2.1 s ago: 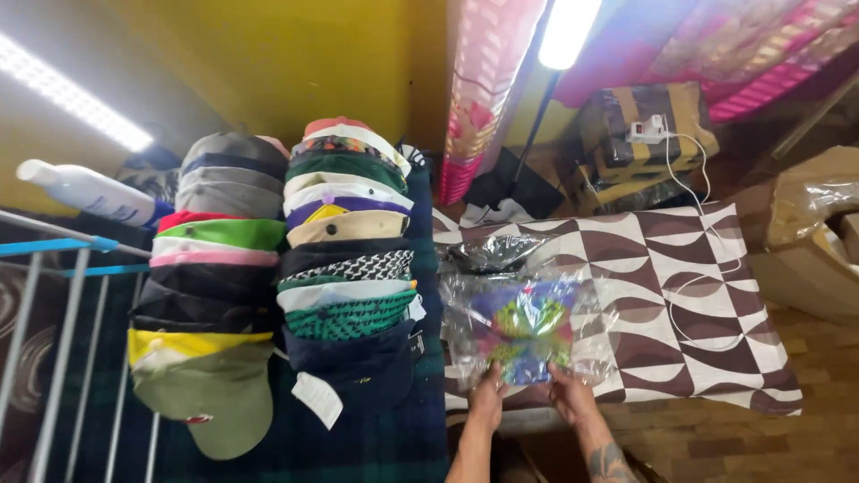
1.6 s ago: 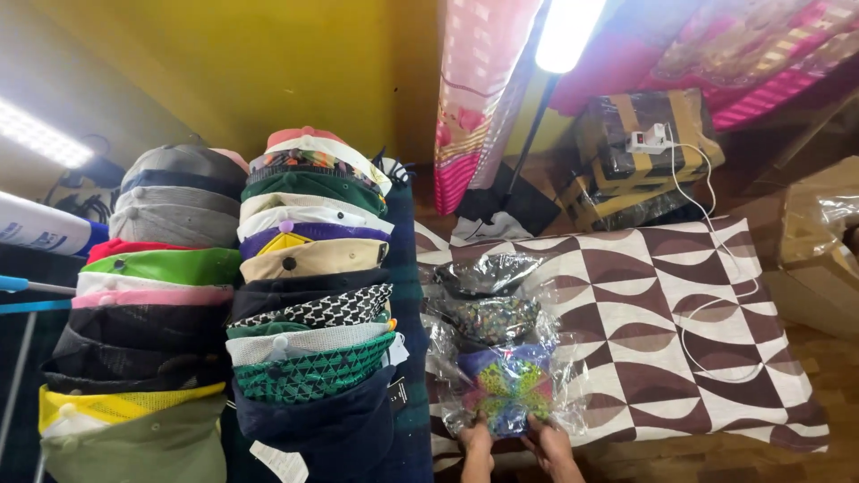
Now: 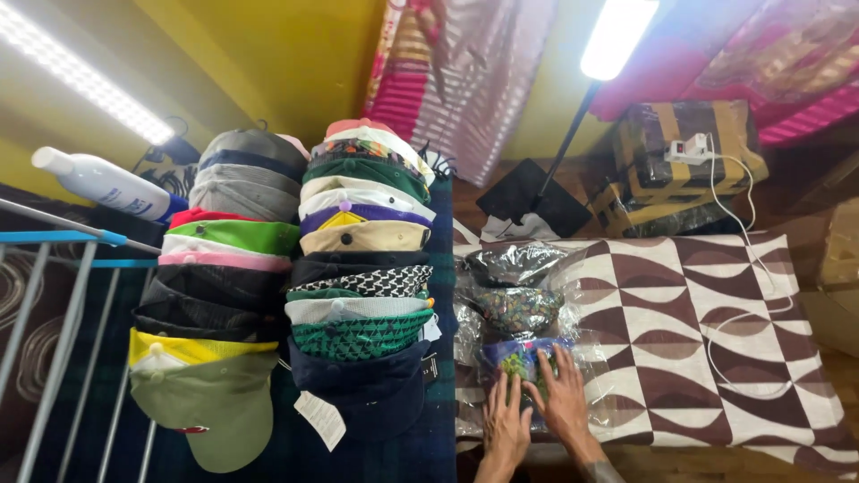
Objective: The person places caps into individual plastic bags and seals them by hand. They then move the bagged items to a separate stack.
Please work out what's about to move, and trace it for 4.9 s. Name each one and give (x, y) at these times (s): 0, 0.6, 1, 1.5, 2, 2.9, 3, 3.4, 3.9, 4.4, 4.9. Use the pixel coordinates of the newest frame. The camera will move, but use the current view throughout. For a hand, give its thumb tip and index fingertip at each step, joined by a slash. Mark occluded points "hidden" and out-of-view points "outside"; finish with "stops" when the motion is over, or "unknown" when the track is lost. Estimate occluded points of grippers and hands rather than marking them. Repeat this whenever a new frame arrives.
bagged purple and green cap: (528, 373) (533, 400) stops

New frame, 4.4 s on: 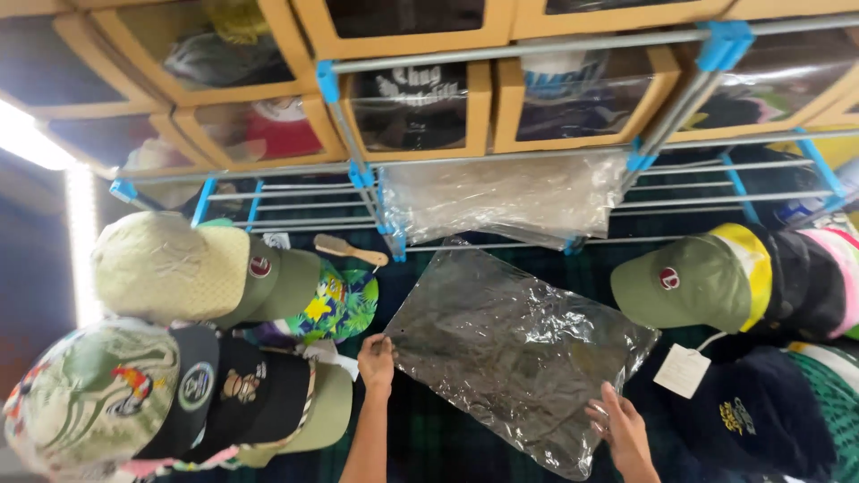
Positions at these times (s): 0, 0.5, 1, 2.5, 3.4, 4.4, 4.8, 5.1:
clear plastic bag: (517, 356) (515, 355) (499, 321) (492, 324) stops
left hand: (386, 339)/(386, 337) (408, 276)/(400, 264) (506, 407)/(511, 389) (526, 394)/(524, 397) (526, 379)/(525, 383) (526, 379)/(523, 378) (546, 382)/(542, 372) (526, 357)/(526, 359)
right hand: (611, 385)/(600, 390) (587, 420)/(557, 418) (519, 395)/(504, 409) (544, 394)/(540, 395) (530, 398)/(529, 395) (545, 378)/(542, 381) (539, 387)/(534, 380) (553, 389)/(546, 382)

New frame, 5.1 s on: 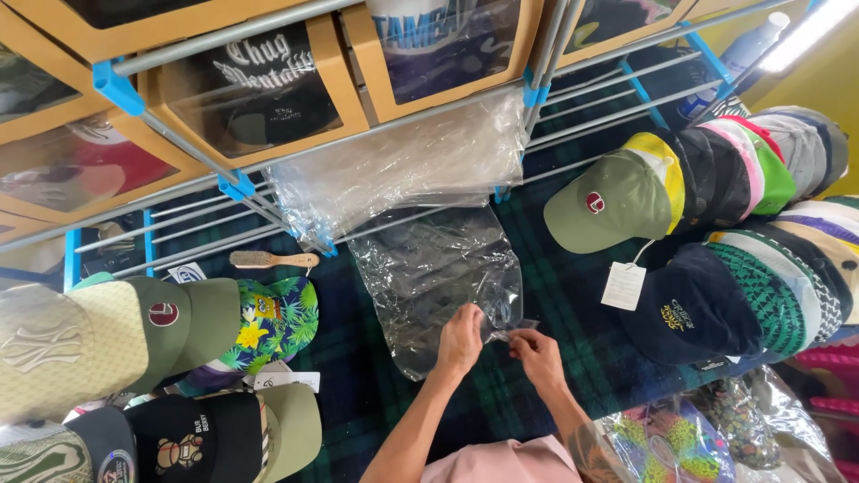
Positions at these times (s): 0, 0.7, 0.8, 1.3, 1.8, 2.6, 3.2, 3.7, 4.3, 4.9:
left hand: (481, 315)/(481, 318) (453, 342)/(462, 336) (443, 336)/(452, 327) (475, 354)/(437, 309) (470, 344)/(431, 303) (463, 349)/(424, 304) stops
right hand: (513, 339)/(506, 333) (525, 354)/(524, 366) (529, 365)/(530, 379) (539, 361)/(533, 358) (509, 387)/(496, 375) (507, 351)/(504, 348) (498, 357)/(496, 356) (514, 368)/(505, 351) (476, 366)/(476, 363) (502, 381)/(478, 374)

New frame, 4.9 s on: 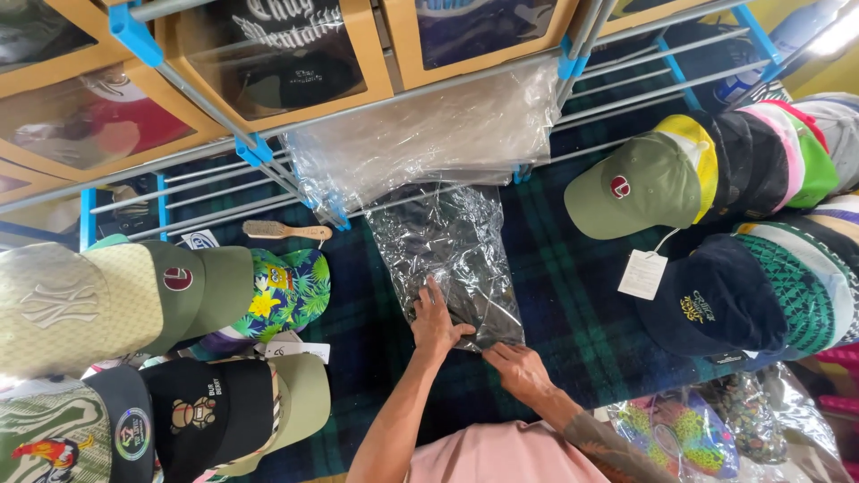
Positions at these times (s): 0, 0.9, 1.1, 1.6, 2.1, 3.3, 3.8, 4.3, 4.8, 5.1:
left hand: (474, 325)/(429, 275) (469, 322)/(424, 276) (469, 323)/(425, 276) (443, 327)/(425, 276) (432, 326)/(420, 275) (425, 326)/(439, 314) (424, 327)/(439, 314) (430, 331)/(436, 313) (454, 349)/(438, 314) (452, 361)/(431, 315)
right hand: (507, 357)/(484, 348) (484, 361)/(475, 358) (493, 362)/(480, 345) (449, 345)/(461, 346) (456, 359)/(464, 365) (436, 350)/(433, 341) (430, 348)/(435, 344) (449, 361)/(443, 363) (488, 341)/(481, 322) (508, 335)/(515, 311)

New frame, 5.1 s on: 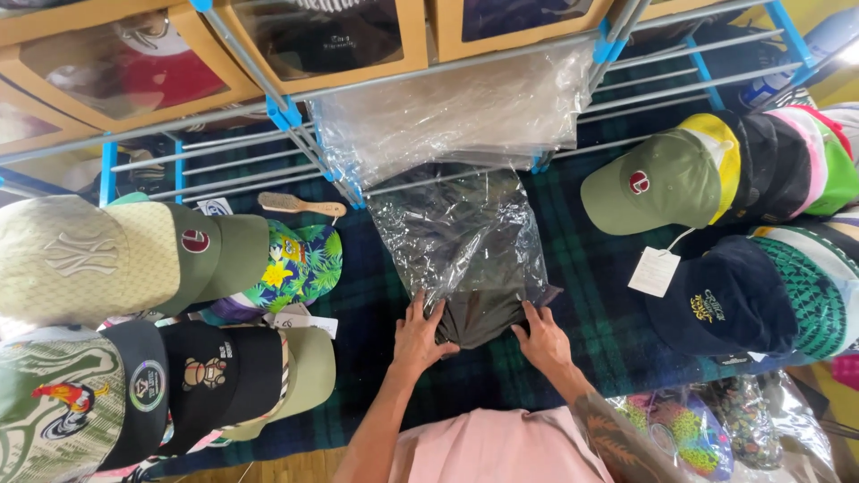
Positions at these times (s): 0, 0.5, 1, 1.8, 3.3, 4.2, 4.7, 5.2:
clear plastic bag: (462, 252) (464, 260) (481, 256) (478, 252) (508, 242) (479, 234) (460, 239) (473, 248)
cream NY baseball cap: (83, 259) (83, 259) (83, 259) (77, 252) (451, 262) (531, 348) (532, 311) (487, 279)
left hand: (459, 351)/(441, 304) (454, 360)/(439, 306) (433, 346)/(435, 325) (141, 264)/(173, 270) (444, 318)/(436, 302) (471, 291)/(474, 293) (492, 301)/(493, 285) (514, 326)/(523, 313)
right hand: (516, 330)/(524, 306) (540, 312)/(550, 299) (542, 324)/(546, 322) (465, 320)/(470, 325) (490, 295)/(477, 275) (575, 353)/(573, 347) (570, 326)/(572, 325) (520, 317)/(518, 305)

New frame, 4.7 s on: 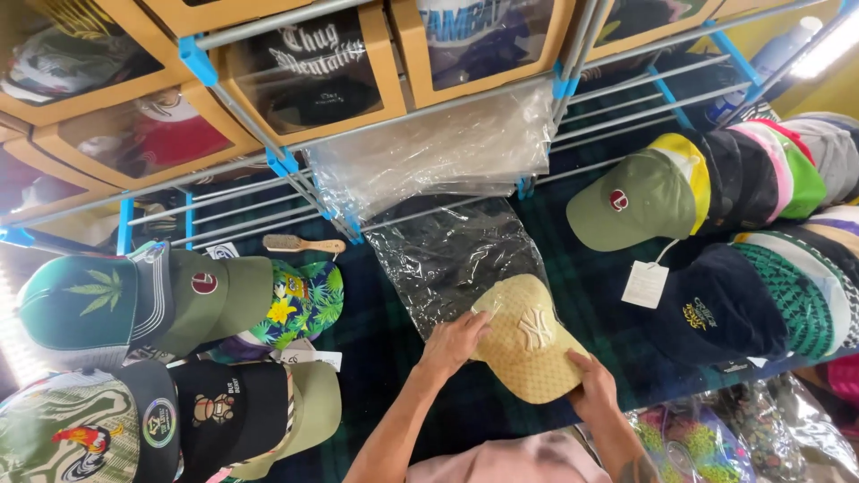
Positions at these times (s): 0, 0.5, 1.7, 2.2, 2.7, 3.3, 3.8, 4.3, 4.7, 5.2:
clear plastic bag: (454, 271) (466, 280) (484, 325) (498, 324) (487, 330) (491, 336) (482, 330) (487, 340) (491, 343) (486, 338)
cream NY baseball cap: (530, 337) (484, 308) (462, 279) (472, 269) (471, 274) (470, 277) (468, 274) (468, 285) (471, 289) (473, 292)
left hand: (489, 330)/(489, 314) (512, 353)/(520, 340) (518, 413)/(530, 414) (503, 417)/(509, 409) (431, 323)/(431, 336) (433, 326)/(429, 334) (420, 328)/(407, 311) (438, 369)/(428, 365) (430, 382)/(433, 397) (440, 379)/(433, 385)
right hand: (569, 349)/(571, 348) (521, 344)/(518, 332) (505, 294)/(504, 290) (514, 292)/(514, 283) (555, 385)/(548, 403) (533, 303)/(533, 304) (536, 293)/(529, 290) (544, 302)/(547, 297) (532, 287)/(534, 295) (408, 260)/(404, 244)

